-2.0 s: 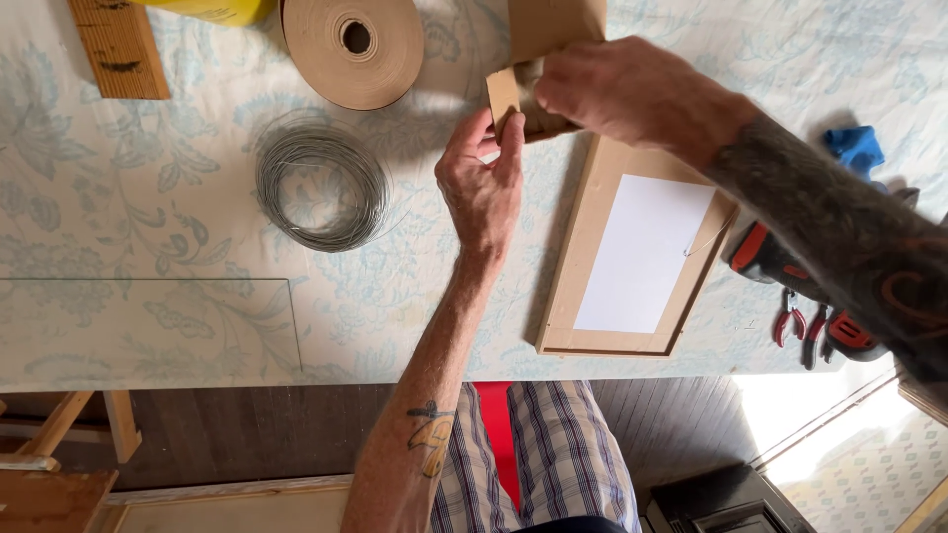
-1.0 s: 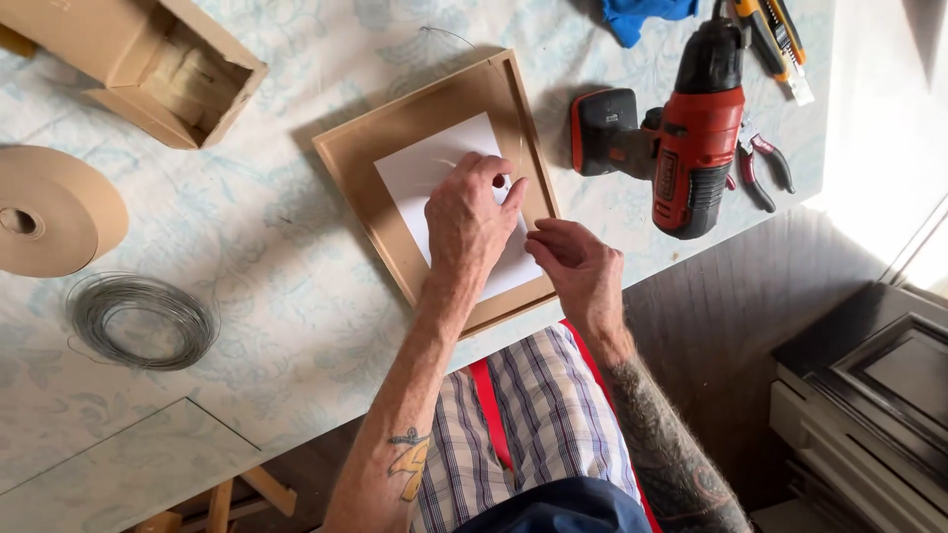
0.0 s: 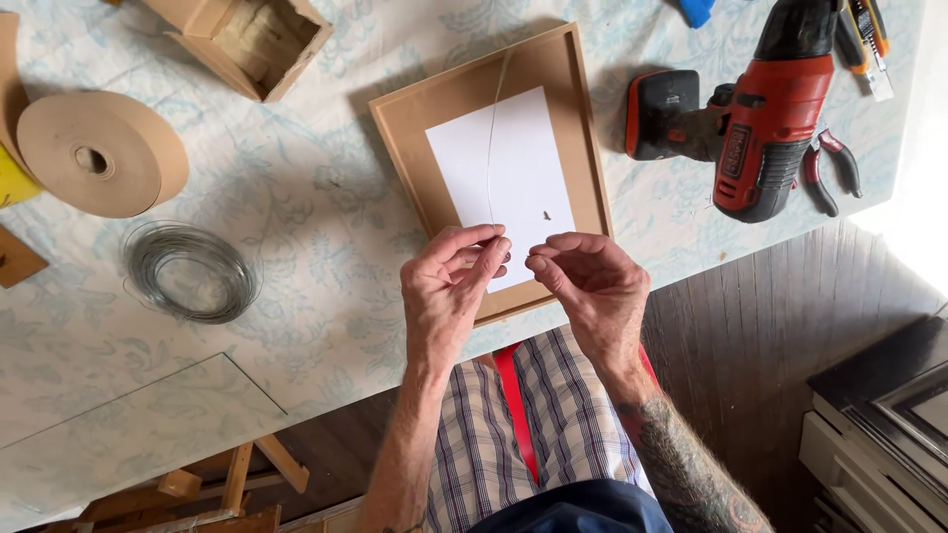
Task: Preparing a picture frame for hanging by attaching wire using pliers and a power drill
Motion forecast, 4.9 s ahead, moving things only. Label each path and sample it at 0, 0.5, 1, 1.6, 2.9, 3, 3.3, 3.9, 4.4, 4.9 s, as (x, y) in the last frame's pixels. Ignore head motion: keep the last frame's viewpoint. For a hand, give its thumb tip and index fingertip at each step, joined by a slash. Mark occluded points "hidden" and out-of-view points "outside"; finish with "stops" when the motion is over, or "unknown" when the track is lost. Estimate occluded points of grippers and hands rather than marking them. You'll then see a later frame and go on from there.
short piece of hanging wire: (490, 148) (468, 208) (485, 271) (498, 268) (482, 308) (487, 306) (471, 290) (491, 216) (518, 244) (527, 249)
small screw: (530, 258) (466, 239) (432, 224) (444, 264) (430, 298) (441, 306) (424, 308) (445, 310) (450, 310) (444, 321)
left hand: (510, 244)/(501, 227) (529, 301)/(520, 278) (441, 238)/(432, 213) (464, 283)/(444, 260) (439, 304)/(419, 275) (442, 306)/(424, 279) (423, 317)/(424, 296) (446, 319)/(445, 308) (446, 317)/(446, 305) (435, 324)/(440, 301)
right hand: (528, 261)/(545, 241) (464, 249)/(477, 230) (498, 294)/(486, 295) (437, 283)/(466, 267) (442, 340)/(435, 302) (447, 318)/(438, 306) (451, 307)/(442, 309) (457, 302)/(456, 308) (447, 310)/(448, 317) (438, 326)/(441, 330)

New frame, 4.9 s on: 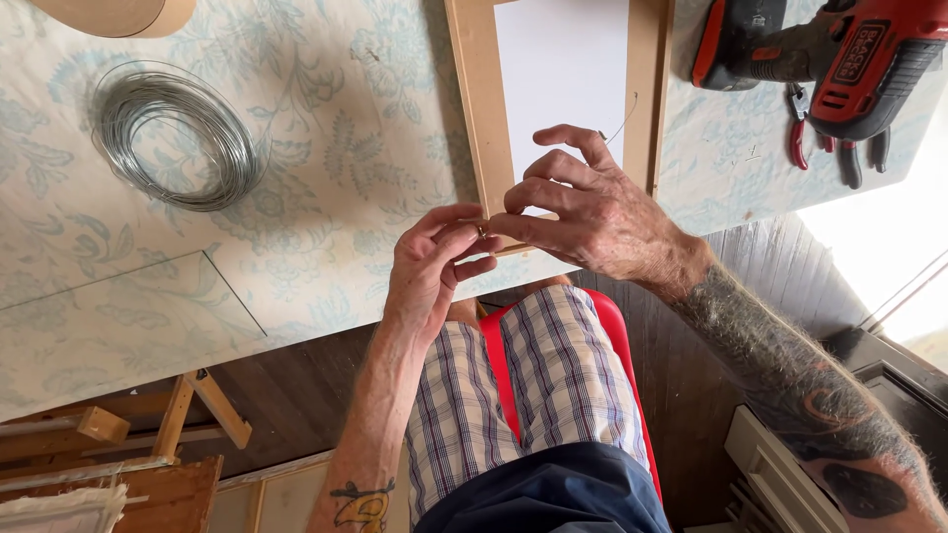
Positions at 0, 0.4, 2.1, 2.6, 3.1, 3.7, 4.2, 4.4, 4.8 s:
red and black cordless drill: (844, 56) (844, 56) (680, 293) (561, 294) (560, 295) (548, 283) (543, 279) stops
short piece of hanging wire: (600, 148) (604, 160) (576, 227) (540, 155) (543, 150) (538, 152) (531, 142) (499, 143) (478, 131)
left hand: (474, 230)/(479, 208) (485, 235)/(489, 220) (486, 228)/(489, 222) (481, 228)/(480, 230) (485, 229)/(483, 229) (486, 229)/(483, 233) (494, 223)/(486, 211) (496, 221)/(476, 201) (496, 220)/(469, 195)
right hand: (498, 217)/(498, 223) (503, 220)/(505, 226) (696, 287)/(672, 270) (537, 338)/(560, 328) (542, 335)/(556, 313) (536, 323)/(557, 303) (522, 307)/(549, 293) (518, 304)/(553, 305) (525, 307)/(559, 314)

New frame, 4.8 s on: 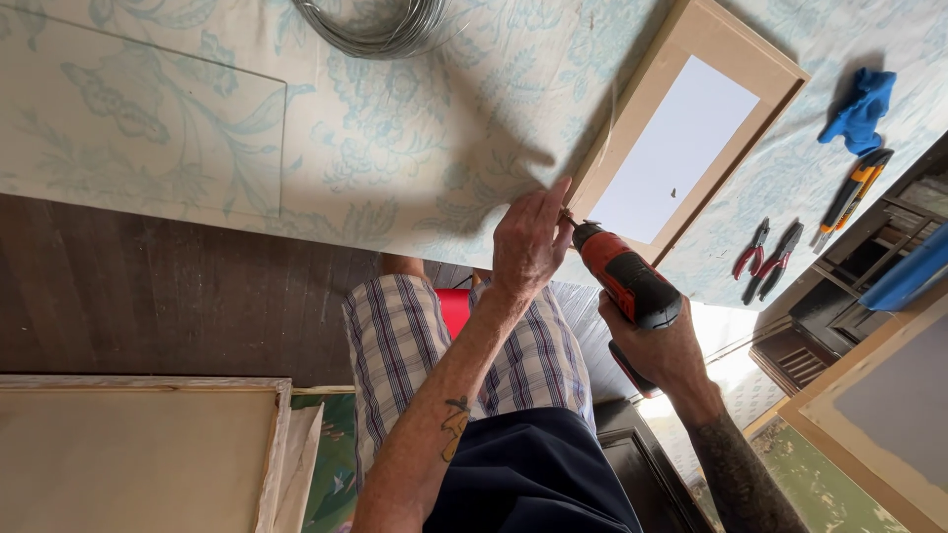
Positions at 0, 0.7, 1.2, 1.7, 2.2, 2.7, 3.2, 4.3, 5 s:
red and black cordless drill: (627, 280) (623, 279) (619, 276) (882, 244) (883, 220) (863, 226) stops
short piece of hanging wire: (607, 133) (606, 127) (603, 135) (586, 127) (610, 141) (608, 166) (617, 216) (632, 222) (632, 223)
small screw: (673, 192) (673, 192) (673, 192) (673, 192) (673, 192) (672, 188) (690, 217) (690, 234) (681, 253)
left hand: (567, 213)/(567, 181) (567, 213)/(566, 175) (563, 214)/(563, 175) (583, 214)/(575, 171) (646, 102)/(625, 79) (686, 178)/(683, 165) (691, 232)/(705, 215) (693, 244)/(693, 234) (685, 258)/(688, 252)
right hand: (595, 297)/(620, 313) (598, 302)/(620, 318) (597, 305)/(619, 308) (817, 234)/(871, 211) (827, 204)/(899, 188) (674, 196)/(687, 189) (705, 220)/(702, 218) (706, 242)/(704, 237) (705, 256)/(682, 255)

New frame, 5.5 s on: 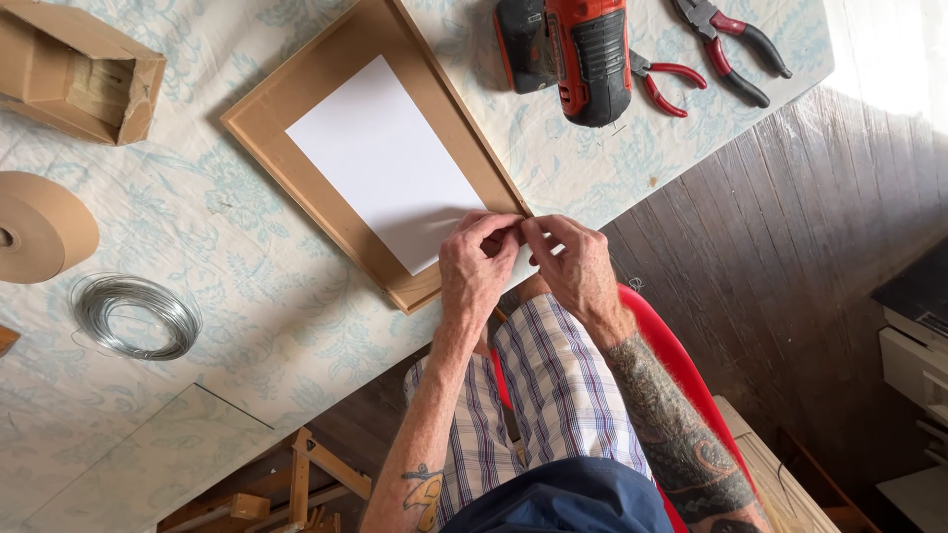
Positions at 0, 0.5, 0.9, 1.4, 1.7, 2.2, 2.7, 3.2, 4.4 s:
red and black cordless drill: (575, 56) (575, 56) (575, 56) (575, 56) (575, 56) (575, 56) (575, 56) (575, 56) (621, 208)
short piece of hanging wire: (452, 237) (450, 221) (457, 216) (457, 212) (459, 219) (455, 220) (458, 225) (454, 235) (456, 268)
small screw: (523, 221) (525, 218) (526, 215) (524, 216) (522, 226) (526, 227) (522, 213) (517, 200) (518, 210)
left hand: (518, 228)/(521, 218) (519, 227)/(522, 216) (517, 224)/(522, 212) (519, 219)/(519, 212) (519, 230)/(520, 222) (520, 229)/(521, 222) (519, 221)/(516, 202) (521, 217)/(512, 183) (516, 212)/(502, 189)
right hand: (524, 222)/(521, 234) (524, 226)/(528, 221) (530, 221)/(533, 217) (530, 218)/(534, 219) (535, 222)/(527, 232) (536, 226)/(530, 221) (533, 216)/(537, 219) (523, 207)/(526, 212) (578, 240)/(599, 251)

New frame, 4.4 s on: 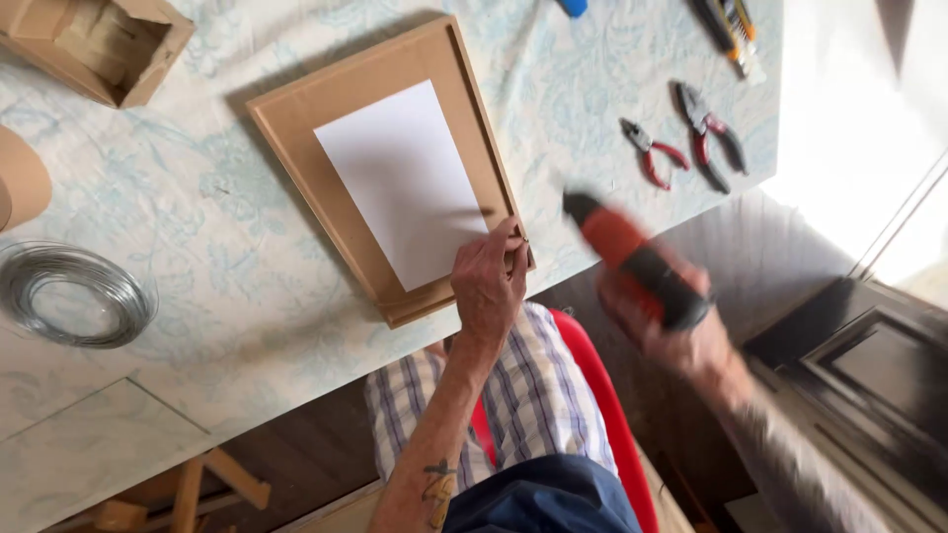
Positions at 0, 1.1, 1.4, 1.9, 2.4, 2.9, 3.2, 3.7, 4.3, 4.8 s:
red and black cordless drill: (640, 262) (599, 288) (601, 283) (603, 286) (604, 285) (606, 280) (607, 279) (612, 280) (613, 280) (624, 281)
left hand: (524, 242)/(518, 219) (523, 239)/(521, 216) (521, 238)/(519, 213) (522, 238)/(518, 210) (519, 239)/(518, 209) (521, 240)/(517, 212) (531, 240)/(523, 243) stops
right hand: (599, 284)/(615, 296) (579, 326)/(609, 325) (584, 320)/(613, 320) (594, 322)/(603, 306) (593, 325)/(596, 301) (598, 316)/(598, 290) (600, 318)/(596, 286) (600, 310)/(598, 277) (605, 315)/(603, 281) (622, 313)/(618, 281)

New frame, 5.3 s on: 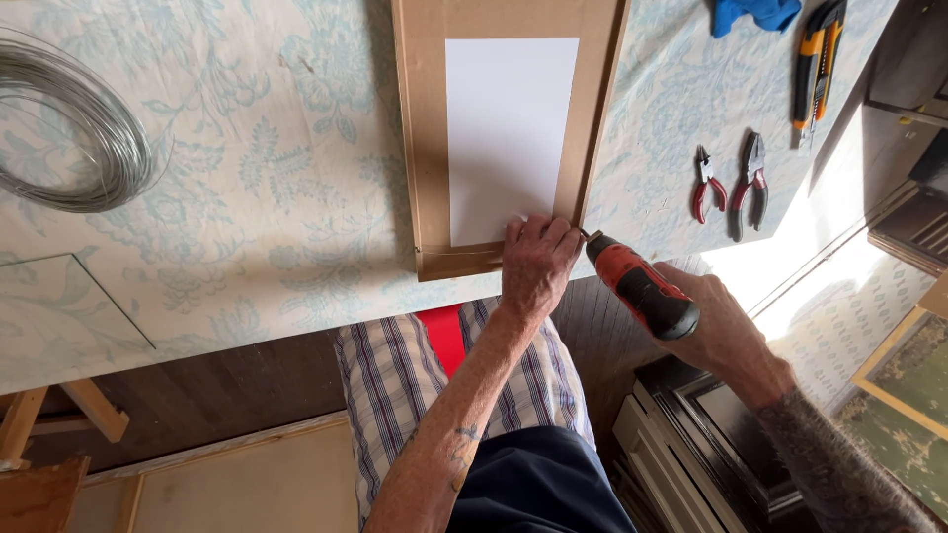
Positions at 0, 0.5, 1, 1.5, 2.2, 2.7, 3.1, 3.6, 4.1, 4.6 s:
red and black cordless drill: (641, 287) (640, 289) (628, 355) (498, 321) (491, 319) (490, 321) (482, 317) (483, 311) (488, 302) (484, 299)
left hand: (581, 236)/(573, 242) (581, 237)/(573, 242) (526, 266)/(503, 261) (436, 256)/(403, 252) (431, 246)/(418, 246) (425, 245)/(419, 252) (423, 244)/(422, 250) (428, 244)/(423, 250) (426, 242)/(424, 249) (417, 244)/(420, 250)
right hand: (649, 331)/(645, 287) (658, 329)/(648, 286) (641, 385)/(619, 327) (496, 365)/(500, 304) (482, 353)/(487, 310) (482, 352)/(486, 314) (473, 350)/(475, 314) (492, 352)/(488, 312) (508, 346)/(504, 318) (499, 342)/(500, 320)

